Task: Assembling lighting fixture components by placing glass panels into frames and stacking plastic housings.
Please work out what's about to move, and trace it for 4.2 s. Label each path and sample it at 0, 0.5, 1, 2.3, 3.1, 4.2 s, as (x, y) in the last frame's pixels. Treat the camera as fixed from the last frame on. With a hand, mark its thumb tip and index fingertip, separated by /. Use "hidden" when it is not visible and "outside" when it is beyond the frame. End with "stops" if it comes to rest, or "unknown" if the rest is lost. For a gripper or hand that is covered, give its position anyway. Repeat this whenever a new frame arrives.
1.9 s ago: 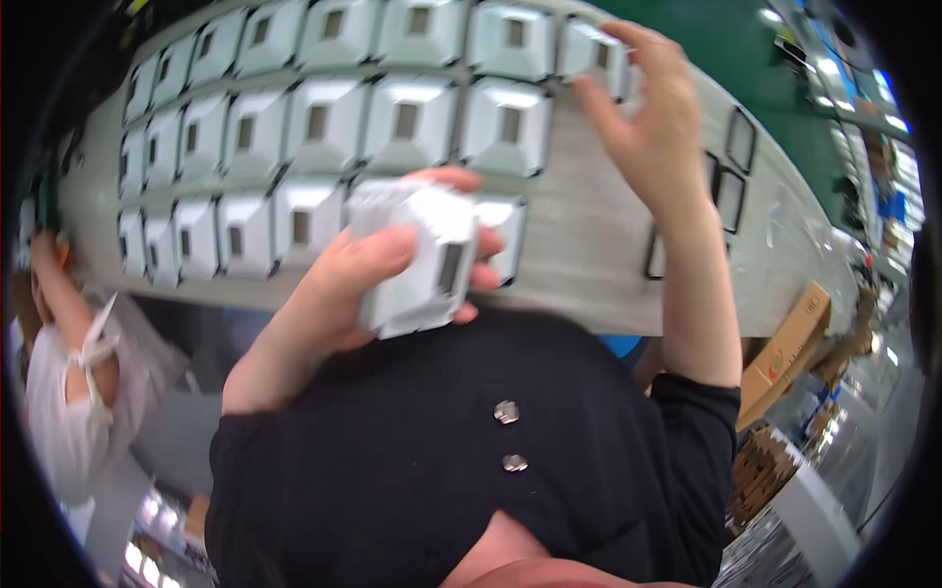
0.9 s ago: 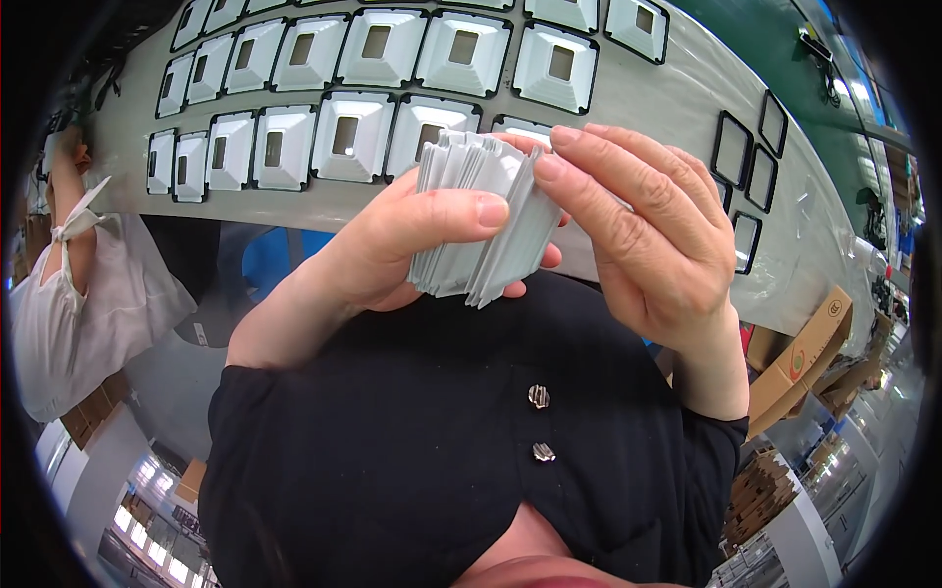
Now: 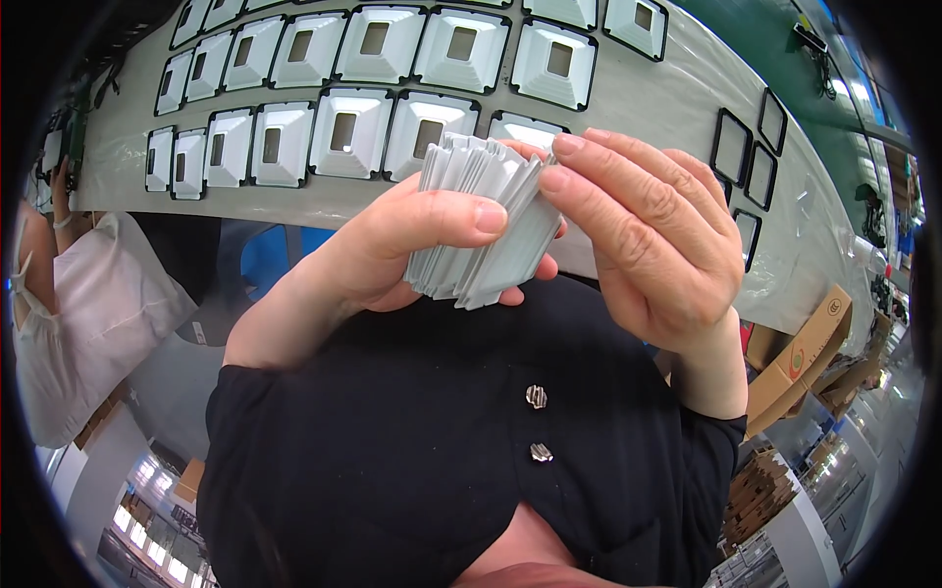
stack of white plastic reflectors: (477, 220) (506, 206) (588, 167) (594, 156) (558, 164) (541, 158)
white plastic reflector: hidden hidden hidden hidden (745, 164) (728, 146)
left hand: (505, 216)/(553, 170) (517, 200)/(544, 154) (616, 170)/(578, 143) (630, 167)/(587, 137) (597, 145)/(576, 142) (582, 139)/(562, 133)
right hand: (605, 221)/(556, 178) (583, 285)/(581, 261) (630, 263)/(636, 226) (616, 268)/(621, 220) (775, 161)/(780, 145) (727, 176)/(729, 134)

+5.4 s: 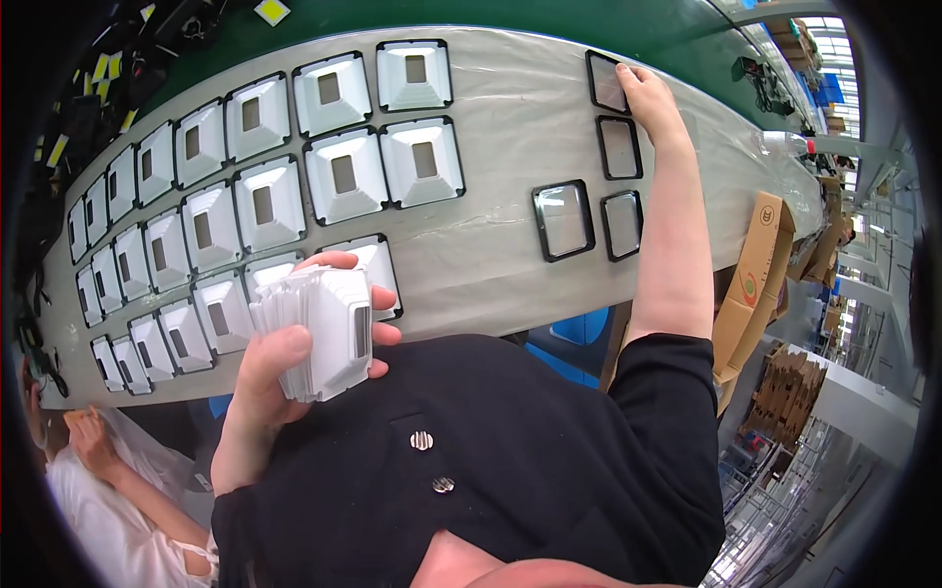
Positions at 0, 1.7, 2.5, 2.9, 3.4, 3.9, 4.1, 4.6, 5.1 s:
stack of white plastic reflectors: hidden (312, 319) (321, 314) (325, 312) (343, 337) (348, 333) (348, 330) (344, 329) (337, 335)
black frame with glass: (608, 81) (493, 82) stops
white plastic reflector: hidden (527, 84) (494, 82) stops
white plastic reflector: hidden hidden hidden hidden (433, 343) (579, 222) (568, 219) (562, 216) (561, 220)
right hand: (617, 63)/(628, 70) (568, 89)/(569, 76) (530, 84)/(537, 69) (441, 223)/(374, 196) (482, 306)/(477, 291) (613, 229)/(623, 216) (602, 222)/(612, 211) (592, 225)/(605, 209) (569, 264)/(552, 219)

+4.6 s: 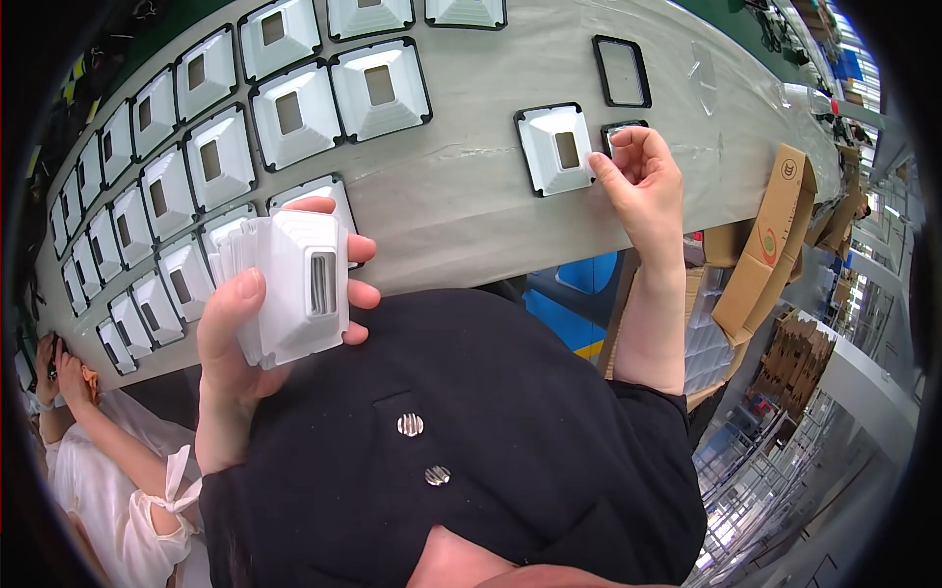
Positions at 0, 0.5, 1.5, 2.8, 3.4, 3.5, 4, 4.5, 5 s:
stack of white plastic reflectors: (287, 287) (281, 294) (267, 319) (257, 315) (282, 339) (283, 335) (305, 341) (289, 302) (286, 279)
black frame with glass: (621, 71) (621, 71) (621, 71) (620, 91) (488, 208) stops
black frame with glass: (555, 148) (551, 153) (396, 206) stops
black frame with glass: (624, 144) (624, 144) (626, 156) (482, 79) stops
white plastic reflector: (558, 148) (556, 152) (396, 206) stops
white plastic reflector: hidden hidden hidden hidden hidden hidden hidden (510, 94) (496, 78)
left hand: (252, 271)/(331, 202) (243, 278)/(326, 207) (225, 319)/(304, 227) (212, 313)/(289, 226) (246, 353)/(331, 232) (252, 346)/(332, 243) (300, 358)/(359, 257) (273, 302)/(343, 217) (263, 268)/(335, 197)
right hand: (593, 158)/(609, 142) (568, 203)/(543, 149) (627, 168)/(675, 148) (597, 97)/(666, 75) (477, 231)/(506, 145) (452, 264)/(399, 218) (395, 320)/(324, 321) (559, 114)/(562, 95) (538, 80)/(547, 59)

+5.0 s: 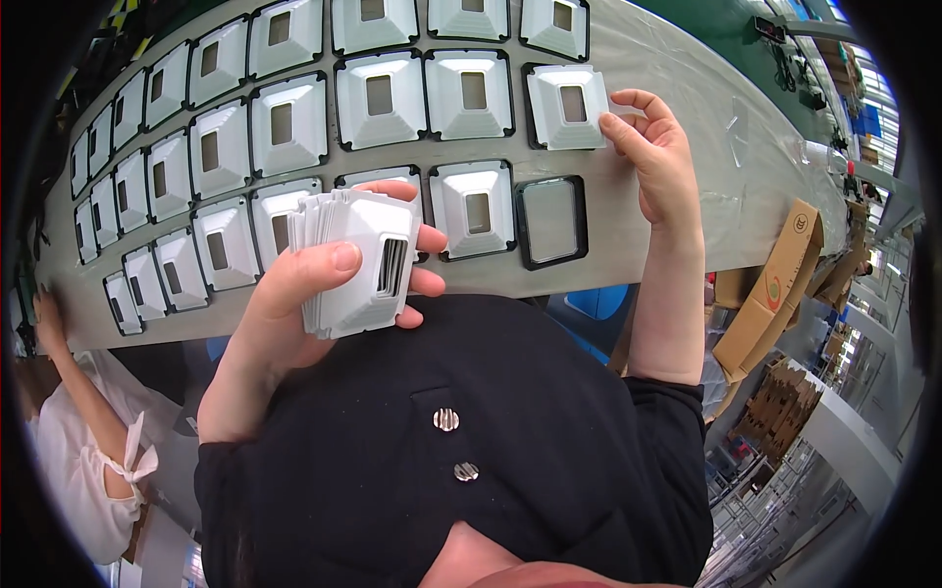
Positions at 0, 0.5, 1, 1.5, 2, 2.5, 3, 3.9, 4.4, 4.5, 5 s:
stack of white plastic reflectors: (355, 262) (353, 260) (370, 295) (360, 313) (359, 318) (349, 303) (354, 294) (347, 299) (399, 396) (415, 419) (658, 288)
black frame with glass: (552, 222) (552, 222) (552, 222) (552, 222) (552, 222) (552, 222) (552, 222) (559, 204) stops
white plastic reflector: hidden hidden hidden hidden (395, 343) (574, 250) (562, 222) (558, 202) stops
left hand: (352, 245)/(406, 189) (349, 247)/(410, 189) (395, 311)/(434, 216) (370, 324)/(426, 236) (384, 324)/(427, 235) (354, 297)/(403, 221) (353, 278)/(404, 211) (334, 296)/(393, 217) (406, 430)/(433, 326) (425, 451)/(451, 351) (515, 409)/(539, 308)
right hand: (604, 115)/(611, 95) (589, 117)/(599, 84) (471, 263)/(391, 232) (470, 282)/(386, 254) (463, 317)/(392, 301) (601, 274)/(616, 256) (595, 231)/(605, 207) (544, 241)/(555, 184) (429, 415)/(380, 369) (452, 430)/(414, 399) (657, 321)/(665, 282)

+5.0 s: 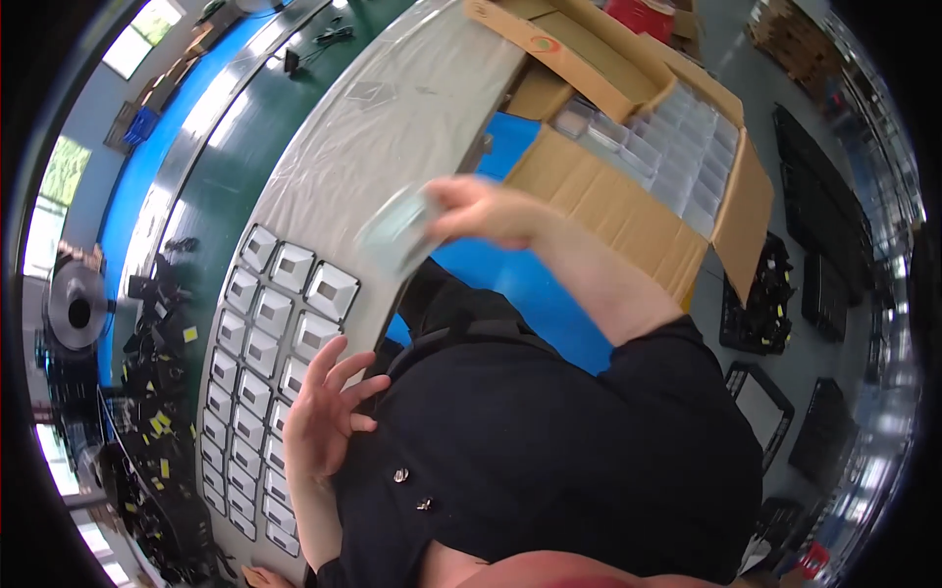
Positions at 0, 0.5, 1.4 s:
stack of white plastic reflectors: (399, 232) (479, 67) (448, 44)
left hand: (310, 388)/(343, 338) (332, 407)/(339, 367) (391, 156)/(362, 113)
right hand: (430, 235)/(412, 218) (479, 60)/(482, 60) (452, 36)/(455, 37)

